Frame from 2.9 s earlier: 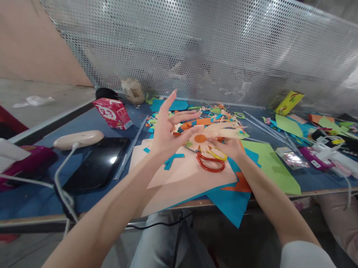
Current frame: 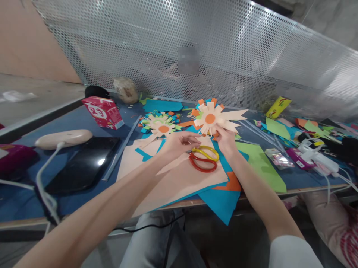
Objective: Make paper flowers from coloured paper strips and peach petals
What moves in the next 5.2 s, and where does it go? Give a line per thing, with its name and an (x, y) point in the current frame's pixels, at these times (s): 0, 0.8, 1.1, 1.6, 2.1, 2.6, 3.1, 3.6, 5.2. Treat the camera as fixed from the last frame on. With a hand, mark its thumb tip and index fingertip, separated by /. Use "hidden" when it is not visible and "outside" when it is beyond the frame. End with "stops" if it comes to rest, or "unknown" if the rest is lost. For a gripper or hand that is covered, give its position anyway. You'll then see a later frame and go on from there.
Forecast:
peach paper flower with ribbon tails: hidden (207, 119) (207, 120) (207, 121) (207, 121) (211, 119) (208, 119) (202, 122) (195, 142)
left hand: (200, 145)/(201, 138) (194, 136)/(201, 132) (193, 134)/(201, 134) (192, 133)/(190, 143) (188, 138)/(186, 141) (212, 182)/(211, 184) (211, 172)/(208, 175) (199, 131)/(189, 130) (189, 143)/(180, 140)

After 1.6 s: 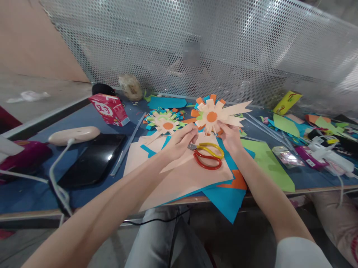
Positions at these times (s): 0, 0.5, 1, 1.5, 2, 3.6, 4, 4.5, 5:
peach paper flower with ribbon tails: (212, 117) (212, 117) (216, 115) (213, 115) (207, 118) (200, 139) stops
left hand: (197, 129)/(194, 140) (193, 134)/(191, 138) (218, 180)/(216, 182) (216, 170)/(213, 173) (204, 128)/(194, 126) (194, 139)/(184, 136) (194, 140)/(184, 137) (193, 137)/(190, 128) (255, 264)/(253, 228)

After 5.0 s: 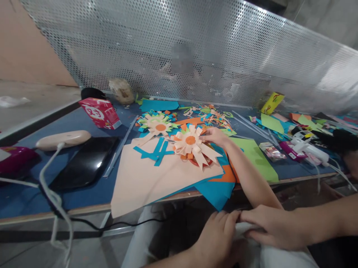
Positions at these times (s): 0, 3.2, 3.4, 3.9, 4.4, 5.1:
peach paper flower with ribbon tails: (190, 140) (186, 133) (186, 134) (188, 134) (190, 134) (191, 130)
right hand: (255, 237)/(239, 233) (193, 132)/(193, 132) (194, 133)/(194, 134) (196, 133)/(197, 133) (197, 134)/(199, 132) (199, 130)/(203, 128)

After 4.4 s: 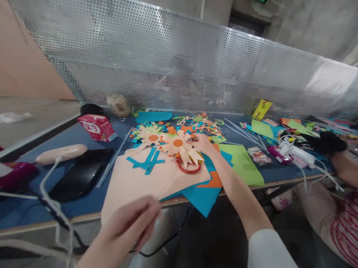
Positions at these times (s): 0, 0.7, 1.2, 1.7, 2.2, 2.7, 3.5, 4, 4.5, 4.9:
peach paper flower with ribbon tails: (178, 143) (179, 139) (179, 139) (179, 142) (179, 143) (180, 137) (176, 134) (176, 139) (176, 139) (170, 135)
right hand: (185, 143)/(187, 141) (186, 139)/(191, 137) (187, 139)/(189, 136) (187, 142)/(189, 138) (189, 138)/(189, 140) (191, 139)/(192, 133) (185, 141)/(189, 135) (184, 143)/(187, 138) (185, 139)/(187, 132) (197, 131)/(194, 133)

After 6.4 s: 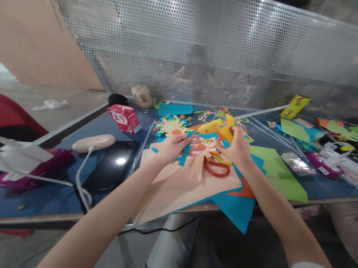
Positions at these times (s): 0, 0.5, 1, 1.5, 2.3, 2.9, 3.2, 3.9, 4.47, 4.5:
peach paper flower with ribbon tails: (201, 147) (201, 147) (201, 147) (201, 147) (201, 147) (201, 147) (201, 147) (202, 147) (206, 140) (207, 140)
yellow hot glue gun: (220, 127) (219, 127) (219, 127) (219, 127) (219, 127) (236, 129) (233, 134) (237, 139) hidden hidden
blue paper strip: (185, 153) (186, 153) (186, 152) (185, 151) (188, 152) (191, 145) (192, 145) (179, 142) (168, 155) (168, 155)
left hand: (195, 138)/(198, 137) (196, 139)/(200, 139) (194, 139)/(199, 138) (192, 138)/(199, 137) (195, 138)/(200, 139) (195, 139)/(197, 139) (196, 137)/(191, 139) (187, 135)/(189, 135) (178, 128)/(180, 125) (177, 128)/(179, 124)
right hand: (217, 140)/(228, 129) (217, 140)/(225, 130) (220, 139)/(225, 133) (221, 139)/(225, 132) (220, 139)/(225, 132) (234, 131)/(239, 133) (232, 135)/(237, 133) (209, 150)/(216, 145) (217, 137)/(221, 128) (217, 138)/(221, 128)

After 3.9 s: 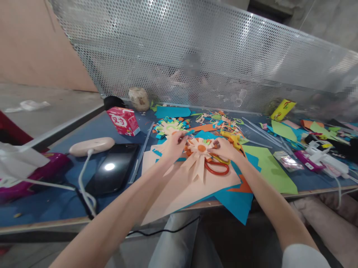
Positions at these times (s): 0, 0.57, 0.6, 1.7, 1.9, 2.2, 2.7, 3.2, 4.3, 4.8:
peach paper flower with ribbon tails: (201, 148) (206, 141) (207, 141) (214, 152) (212, 152) (213, 152) (214, 151) (215, 151) (214, 150) (220, 146)
blue paper strip: (183, 143) (177, 154) (177, 155) (194, 139) (196, 139) (195, 138) (194, 137) (193, 137) (194, 134) (195, 160)
left hand: (188, 137)/(190, 136) (179, 130)/(181, 127) (179, 130)/(180, 126) (198, 139)/(198, 138) (201, 140)/(199, 139) (201, 138)/(199, 138) (203, 138)/(198, 138) (200, 137)/(198, 133) (206, 148)/(199, 136) (207, 157)/(212, 154)
right hand: (208, 151)/(214, 146) (216, 138)/(219, 130) (216, 138)/(219, 130) (222, 144)/(226, 135) (223, 144)/(227, 135) (221, 143)/(225, 135) (221, 142)/(225, 134) (220, 141)/(224, 135) (220, 142)/(222, 136) (227, 150)/(232, 146)

